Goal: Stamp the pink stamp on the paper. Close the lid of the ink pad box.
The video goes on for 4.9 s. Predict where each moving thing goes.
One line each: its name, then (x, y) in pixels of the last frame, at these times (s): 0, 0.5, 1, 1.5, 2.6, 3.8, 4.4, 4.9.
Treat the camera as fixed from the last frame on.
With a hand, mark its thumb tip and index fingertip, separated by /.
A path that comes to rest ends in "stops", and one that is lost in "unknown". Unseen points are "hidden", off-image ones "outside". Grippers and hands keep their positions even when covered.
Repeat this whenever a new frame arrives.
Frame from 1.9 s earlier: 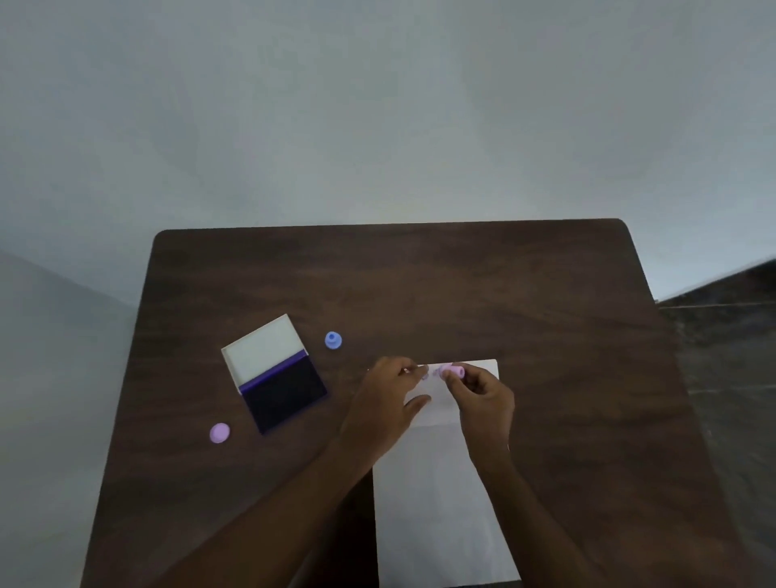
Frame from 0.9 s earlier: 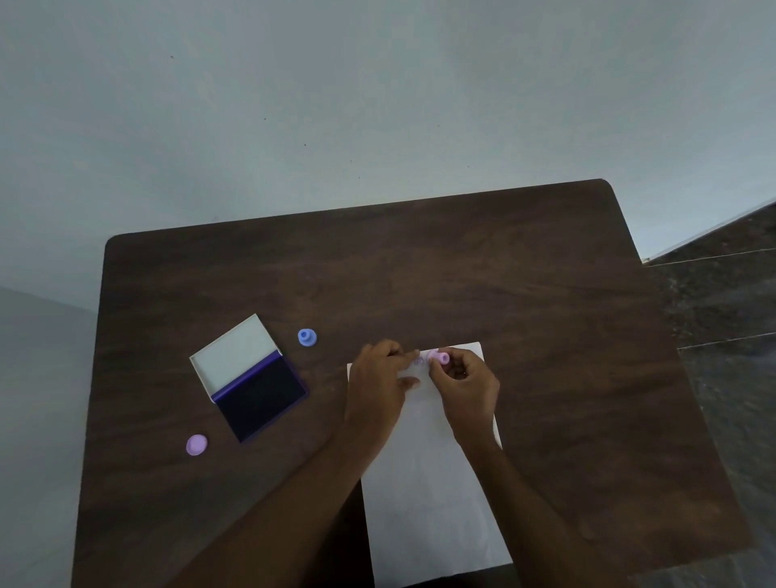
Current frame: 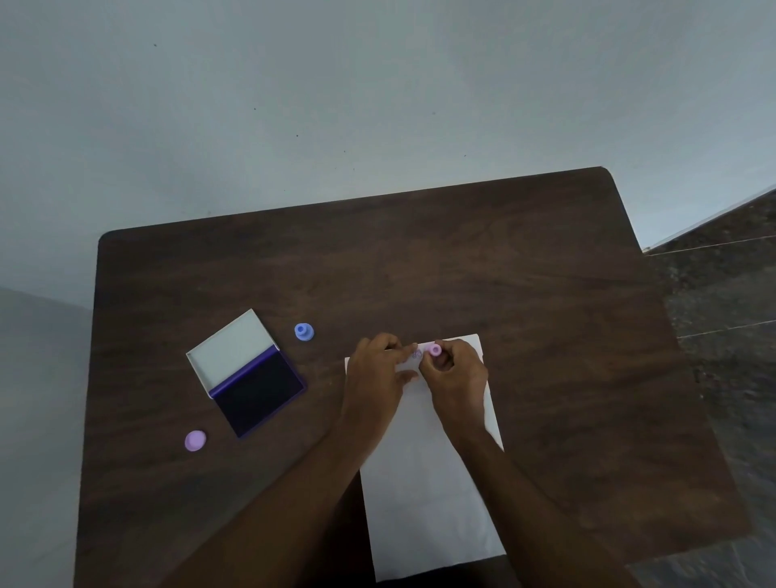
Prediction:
pink stamp: (434, 350) (436, 349) (466, 339) (461, 344) (213, 401) (224, 409) (227, 416) (221, 416)
round pink stamp cap: (195, 440) (195, 440) (195, 440) (195, 440) (195, 440) (171, 438) (216, 422) (210, 421)
left hand: (414, 369)/(410, 346) (416, 371)/(414, 346) (416, 370)/(413, 342) (421, 360)/(408, 335) (195, 443)/(173, 433) (182, 438)/(171, 430) (218, 431)/(213, 411) (212, 430)/(208, 406)
right hand: (427, 349)/(435, 351) (429, 346)/(437, 357) (463, 336)/(462, 343) (456, 340)/(459, 344) (210, 402)/(225, 386) (224, 412)/(232, 396) (233, 419)/(233, 407) (219, 426)/(226, 408)

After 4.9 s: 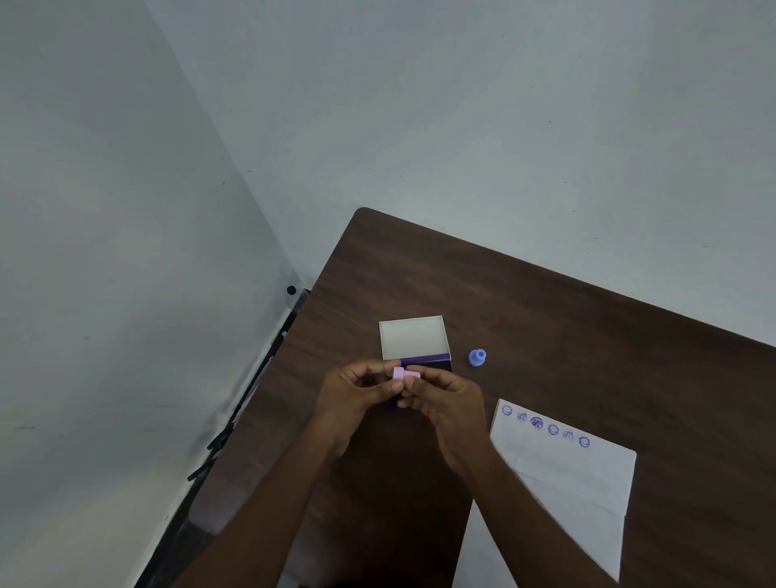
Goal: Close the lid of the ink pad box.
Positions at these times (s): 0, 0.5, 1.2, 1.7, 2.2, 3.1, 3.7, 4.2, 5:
pink stamp: (410, 376) (408, 372) (445, 375) (500, 380) (487, 367) stops
round pink stamp cap: (398, 375) (397, 371) (435, 373) (492, 382) (483, 370) hidden hidden hidden hidden
ink pad box with hinged white lid: (415, 356) (415, 356) (415, 356) (415, 356) (415, 356) (415, 356) (409, 354) (409, 352) (413, 375)
left hand: (401, 382)/(402, 362) (396, 371)/(398, 358) (408, 370)/(408, 356) (463, 377)/(462, 370) (459, 367)/(457, 359) (418, 343)/(421, 342) (371, 337)/(363, 326) (363, 342)/(365, 323) (361, 381)/(361, 364)
right hand: (405, 382)/(406, 372) (404, 377)/(404, 369) (442, 377)/(448, 366) (501, 373)/(496, 379) (487, 365)/(487, 366) (445, 352)/(455, 328) (436, 330)/(433, 328) (446, 331)/(447, 307) (460, 372)/(459, 368)

